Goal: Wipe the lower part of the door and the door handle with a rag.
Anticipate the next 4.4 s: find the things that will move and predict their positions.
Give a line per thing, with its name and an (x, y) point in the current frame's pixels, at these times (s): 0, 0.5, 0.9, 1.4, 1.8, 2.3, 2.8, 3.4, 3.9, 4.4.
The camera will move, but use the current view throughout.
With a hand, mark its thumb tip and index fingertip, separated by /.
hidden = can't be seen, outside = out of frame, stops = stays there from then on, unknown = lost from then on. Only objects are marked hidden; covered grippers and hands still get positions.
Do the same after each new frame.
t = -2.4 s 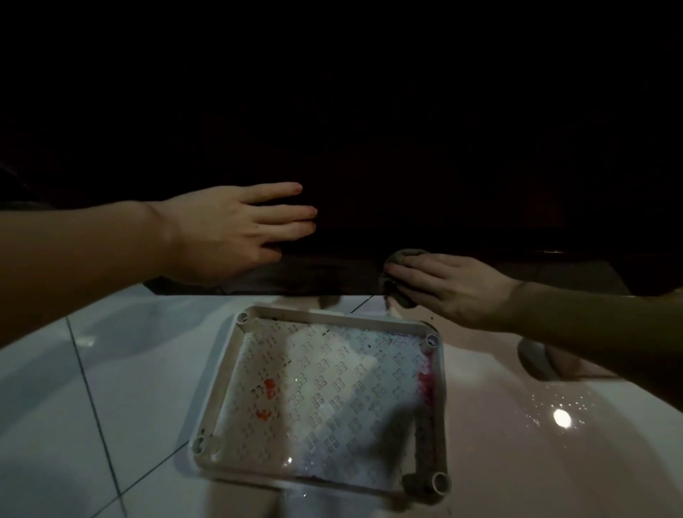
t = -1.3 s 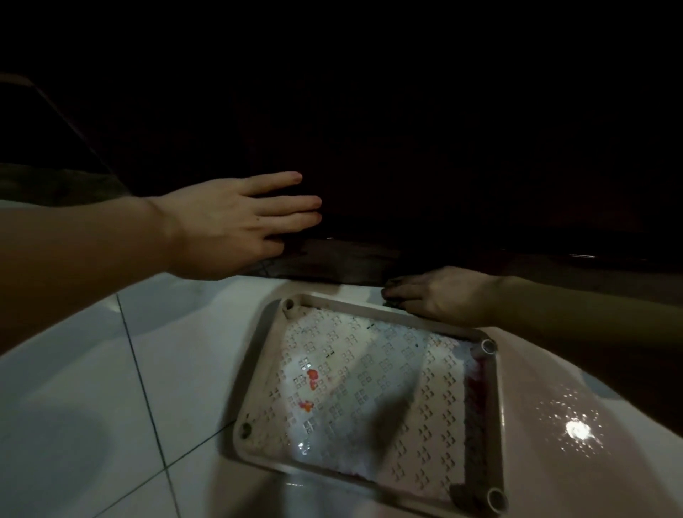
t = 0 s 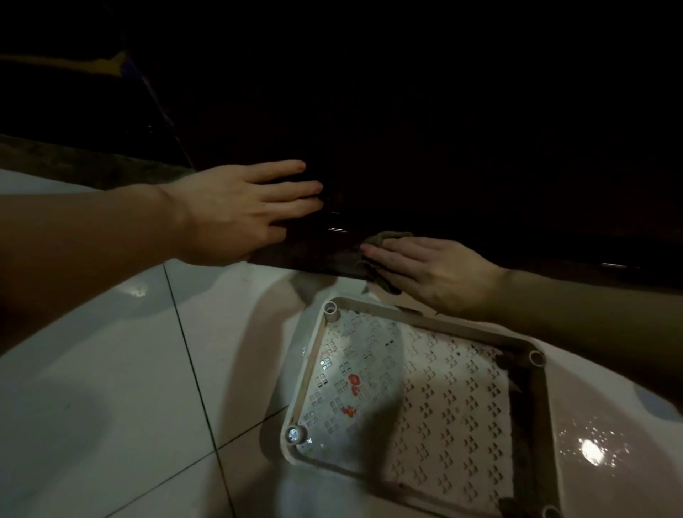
grey-green rag: (385, 260) (364, 283) (335, 272) (301, 254) (308, 282) (302, 289) (318, 239) (316, 224) (293, 180) (210, 129)
left hand: (255, 241)/(285, 228) (226, 243)/(261, 225) (214, 240)/(251, 221) (205, 241)/(238, 222) (206, 247)/(236, 228) (199, 243)/(236, 222) (221, 229)/(258, 211) (232, 214)/(268, 195) (185, 196)/(225, 174) (157, 187)/(177, 145)
right hand: (407, 274)/(382, 259) (387, 301)/(364, 291) (357, 284)/(337, 274) (331, 289)/(312, 251) (318, 296)/(304, 288) (314, 297)/(295, 286) (341, 257)/(323, 232) (334, 244)/(315, 214) (320, 188)/(305, 171) (243, 157)/(225, 123)

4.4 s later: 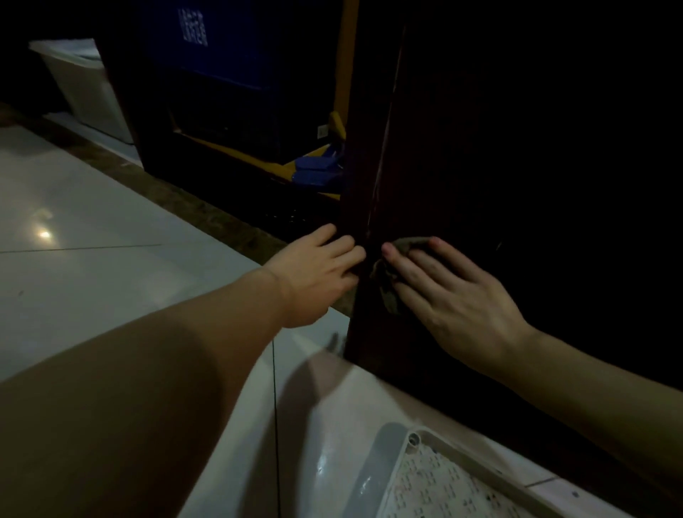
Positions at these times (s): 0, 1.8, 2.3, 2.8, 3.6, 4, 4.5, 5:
grey-green rag: (397, 271) (335, 325) (343, 321) (388, 110) outside outside outside outside
left hand: (335, 295)/(356, 266) (374, 235)/(372, 224) (387, 215)/(377, 210) (350, 180)/(363, 179) (389, 53)/(408, 61) outside outside outside
right hand: (421, 302)/(404, 267) (347, 357)/(336, 343) (355, 344)/(345, 324) (399, 179)/(381, 148) outside outside outside outside

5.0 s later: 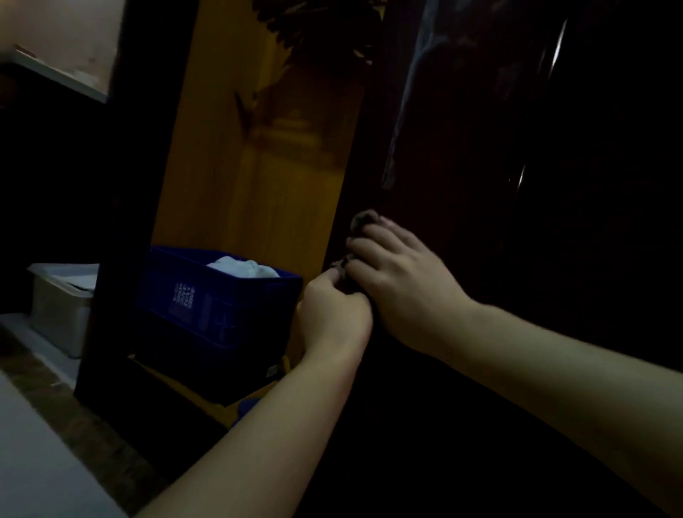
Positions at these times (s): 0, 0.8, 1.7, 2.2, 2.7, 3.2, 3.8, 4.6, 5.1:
grey-green rag: (357, 244) (391, 100) outside outside outside outside outside outside outside
left hand: (351, 284)/(356, 264) (391, 144)/(400, 138) (434, 2)/outside outside outside outside outside outside outside
right hand: (363, 284)/(356, 267) (405, 128)/(396, 131) outside outside outside outside outside outside outside

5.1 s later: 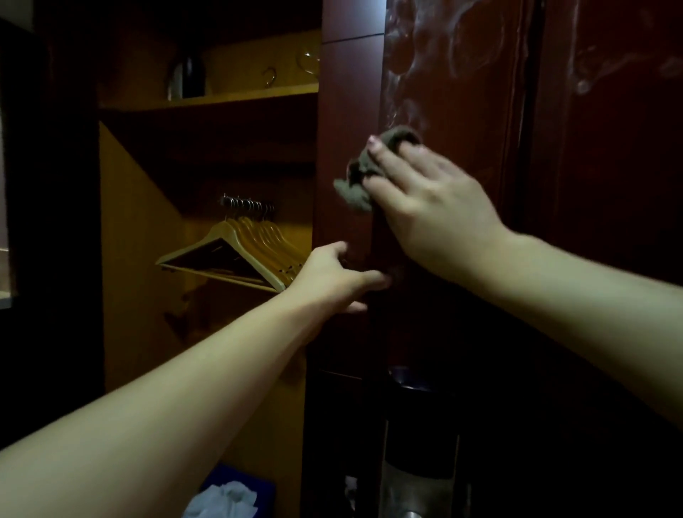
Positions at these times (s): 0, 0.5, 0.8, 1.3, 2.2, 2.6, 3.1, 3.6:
grey-green rag: (370, 169) (380, 72) (380, 78) (440, 14) outside outside outside outside
left hand: (391, 276)/(376, 254) (390, 172)/(377, 159) (388, 150)/(382, 136) (403, 113)/(384, 95) (416, 73)/(394, 70) (420, 5)/(393, 19) outside outside
right hand: (389, 200)/(378, 179) (393, 104)/(385, 84) (399, 102)/(390, 87) (460, 56)/(456, 38) outside outside outside outside

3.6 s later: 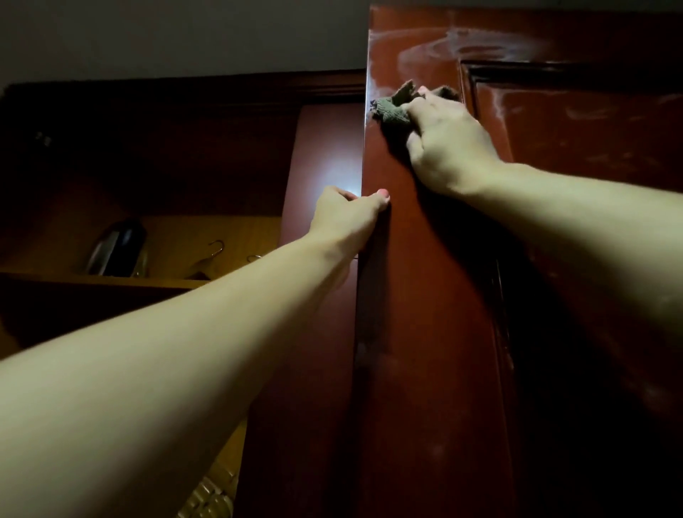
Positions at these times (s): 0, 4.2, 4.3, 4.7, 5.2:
grey-green rag: (399, 108) outside outside outside outside
right hand: (409, 131)/(403, 109) outside outside outside outside

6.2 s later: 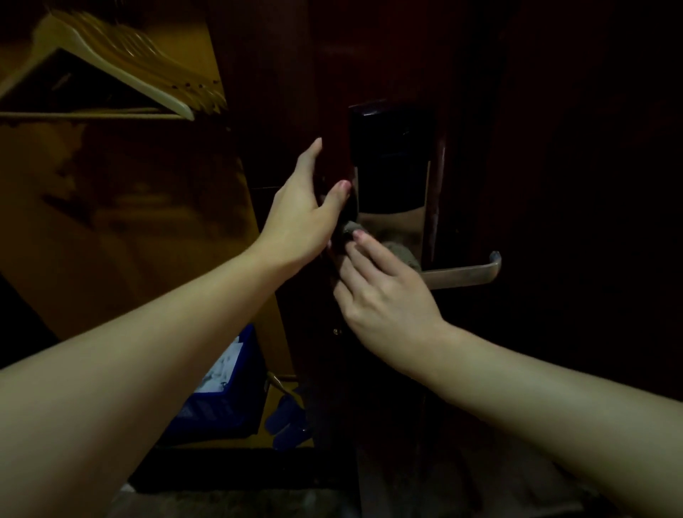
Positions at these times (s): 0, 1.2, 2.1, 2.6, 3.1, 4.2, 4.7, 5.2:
grey-green rag: (356, 240) (429, 280) (424, 296) (450, 270) (455, 141) (460, 90) (345, 121) (356, 143)
left hand: (344, 180)/(319, 137) (348, 214)/(316, 157) (347, 214)/(320, 157) (349, 215)/(321, 154) (349, 219)/(322, 155) (357, 212)/(346, 120) (355, 213)/(344, 153) (364, 213)/(343, 154)
right hand: (348, 294)/(357, 268) (423, 308)/(418, 282) (432, 307)/(427, 298) (454, 289)/(446, 268) (474, 163)/(451, 136) (464, 125)/(449, 86) (356, 152)/(331, 140) (365, 171)/(349, 160)

